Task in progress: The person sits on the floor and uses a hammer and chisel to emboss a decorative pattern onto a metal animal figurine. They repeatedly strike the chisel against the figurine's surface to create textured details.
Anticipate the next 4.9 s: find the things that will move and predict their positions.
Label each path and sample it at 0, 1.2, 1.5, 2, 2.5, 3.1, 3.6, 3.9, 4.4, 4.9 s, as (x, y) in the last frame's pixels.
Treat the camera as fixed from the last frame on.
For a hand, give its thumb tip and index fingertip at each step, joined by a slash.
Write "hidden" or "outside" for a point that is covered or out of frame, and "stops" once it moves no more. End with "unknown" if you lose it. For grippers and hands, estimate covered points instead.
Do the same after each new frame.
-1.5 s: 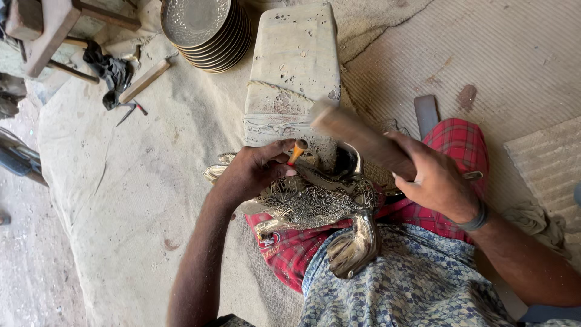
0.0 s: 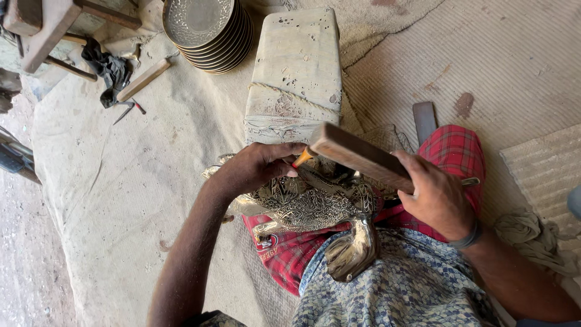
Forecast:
wooden mallet bar: (370, 162) (366, 154) (389, 127) (357, 178) (413, 172) (380, 129) (359, 111) (341, 136) (301, 133) (273, 137)
orange-handled chisel: (301, 159) (295, 164) (294, 159) (218, 165) (238, 195) (273, 169) (276, 168) (270, 171) (251, 172) (250, 180)
left hand: (295, 174)/(310, 150) (297, 179)/(294, 150) (296, 175)/(292, 146) (234, 180)/(210, 150) (254, 203)/(235, 183) (280, 188)/(268, 156) (282, 188)/(275, 157) (279, 187)/(268, 157) (262, 182)/(247, 167) (265, 185)/(251, 180)
right hand: (397, 192)/(399, 153) (405, 176)/(393, 133) (394, 170)/(398, 141) (384, 205)/(378, 166) (410, 213)/(411, 186) (403, 168)/(398, 121) (384, 154)/(363, 113) (387, 154)/(358, 118) (366, 140)/(312, 106) (340, 147)/(280, 121)

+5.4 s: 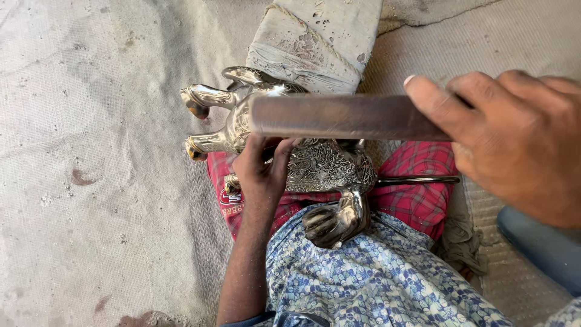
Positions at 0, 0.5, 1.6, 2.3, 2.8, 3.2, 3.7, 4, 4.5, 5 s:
wooden mallet bar: (368, 117) (378, 109) (379, 112) (386, 140) (449, 148) (385, 163) (398, 175) (385, 180) (430, 189) (405, 171)
orange-handled chisel: (271, 143) (293, 132) hidden (283, 108) (341, 125) (345, 142) (350, 154) (350, 157) (346, 159) (319, 109)
left hand: (290, 140)/(276, 133) (302, 139)/(294, 122) (284, 146)/(276, 130) (300, 127)/(281, 105) (337, 148)/(343, 112) (332, 149)/(348, 135) (335, 152)/(359, 144) (334, 158)/(356, 148) (326, 155)/(354, 148) (317, 122)/(320, 107)
right hand: (456, 124)/(413, 78) (433, 129)/(422, 88) (435, 139)/(432, 94) (396, 179)/(419, 137) (407, 188)/(426, 159) (384, 199)/(398, 174) (381, 203)/(393, 195) (373, 208)/(386, 189) (386, 206)/(396, 203) (382, 202)/(395, 186)

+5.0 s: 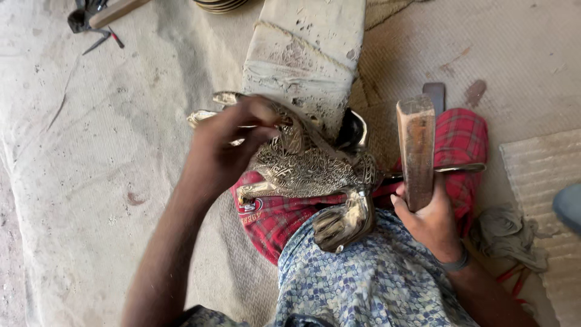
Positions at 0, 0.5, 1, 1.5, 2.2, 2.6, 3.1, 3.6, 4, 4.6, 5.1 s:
wooden mallet bar: (418, 159) (372, 140) (398, 83) (391, 111) (386, 118) (387, 114) (381, 114) (394, 100) (406, 100) (404, 129) (377, 168)
orange-handled chisel: (271, 123) (294, 121) (300, 121) (297, 128) (305, 125) (306, 124) (304, 122) (307, 124) (312, 128) (323, 134) (336, 152)
left hand: (273, 135)/(269, 121) (302, 137)/(289, 105) (305, 136)/(295, 109) (304, 141)/(296, 113) (309, 140)/(301, 112) (307, 139)/(301, 113) (307, 142)/(301, 118) (309, 142)/(301, 115) (313, 146)/(308, 118) (316, 152)/(321, 128) (324, 161)/(341, 142)
right hand: (394, 195)/(408, 177) (405, 171)/(405, 126) (430, 127)/(439, 74) (428, 131)/(427, 95) (425, 131)/(419, 99) (423, 148)/(419, 102) (420, 149)/(419, 103) (400, 156)/(402, 123) (404, 158)/(412, 123) (400, 179)/(409, 152) (379, 207)/(387, 183)

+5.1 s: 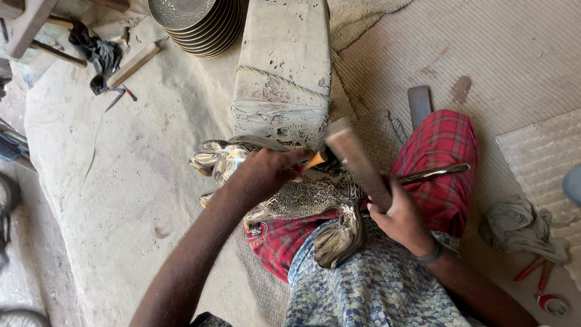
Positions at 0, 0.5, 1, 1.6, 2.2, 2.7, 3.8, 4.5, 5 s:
wooden mallet bar: (361, 168) (390, 159) (357, 173) (372, 161) (346, 140) (287, 84) (305, 106) (317, 101) (322, 95)
orange-handled chisel: (312, 162) (317, 170) (314, 173) (286, 140) (232, 139) (239, 142) (248, 143) (255, 141) (255, 149)
left hand: (302, 171)/(315, 152) (305, 181)/(317, 161) (303, 186)/(317, 165) (284, 156)/(293, 140) (249, 153)/(225, 128) (257, 154)/(237, 130) (261, 158)/(246, 135) (266, 162)/(254, 131) (267, 166)/(256, 144)
right hand: (369, 206)/(373, 181) (366, 201)/(380, 182) (368, 206)/(374, 185) (371, 203)/(377, 177) (386, 161)/(371, 122) (353, 95)/(310, 55) (354, 103)/(316, 72) (363, 123)/(340, 93) (363, 126)/(344, 83)

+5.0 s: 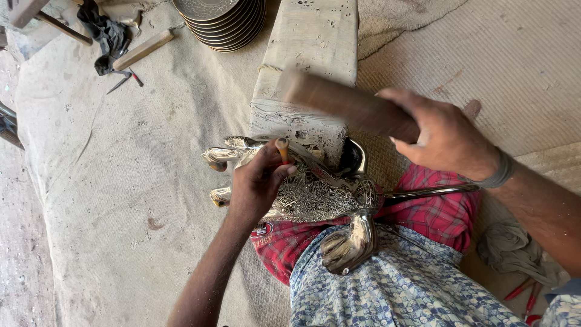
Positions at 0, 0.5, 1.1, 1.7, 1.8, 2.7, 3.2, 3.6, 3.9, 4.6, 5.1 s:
wooden mallet bar: (359, 107) (373, 91) (367, 113) (393, 118) (367, 156) (385, 147) (395, 150) (410, 148) (380, 162) (395, 145) (382, 157)
orange-handled chisel: (283, 152) (282, 151) (287, 155) (295, 161) (296, 166) (314, 144) (326, 150) (327, 152) (328, 152) (321, 151) (319, 154)
left hand: (293, 169)/(284, 147) (293, 170)/(280, 146) (295, 176)/(286, 151) (299, 179)/(292, 151) (300, 180)/(296, 157) (310, 161)/(313, 134) (316, 159)/(325, 142) (317, 161)/(327, 144) (320, 164)/(328, 145) (314, 167)/(317, 145) (309, 166)/(318, 149)
right hand: (393, 141)/(383, 99) (398, 138)/(391, 97) (393, 163)/(390, 122) (400, 167)/(407, 129) (403, 180)/(398, 145) (395, 184)/(405, 148) (392, 197)/(398, 172) (397, 192)/(406, 165) (397, 196)/(404, 164) (395, 188)/(402, 162) (391, 191)/(396, 159)

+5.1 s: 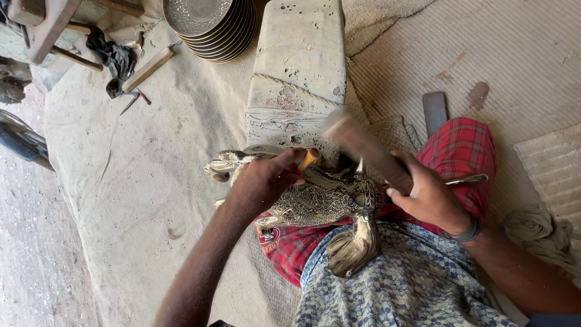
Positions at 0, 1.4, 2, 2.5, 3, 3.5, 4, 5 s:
wooden mallet bar: (374, 156) (353, 164) (340, 110) (340, 99) (336, 108) (336, 119) (344, 98) (343, 135)
orange-handled chisel: (307, 161) (261, 147) (266, 147) (268, 142) (270, 144) (271, 146) (270, 151) (255, 158)
left hand: (299, 173)/(306, 156) (272, 163)/(259, 130) (275, 166)/(267, 135) (278, 163)/(269, 130) (278, 165)/(270, 134) (277, 169)/(267, 137) (277, 172)/(269, 141) (264, 175)/(259, 158)
right hand: (387, 191)/(388, 158) (390, 189)/(373, 146) (383, 118)/(356, 86) (381, 129)/(361, 96) (378, 143)/(354, 107) (379, 144)/(357, 106) (384, 136)/(368, 104) (391, 158)/(373, 118)

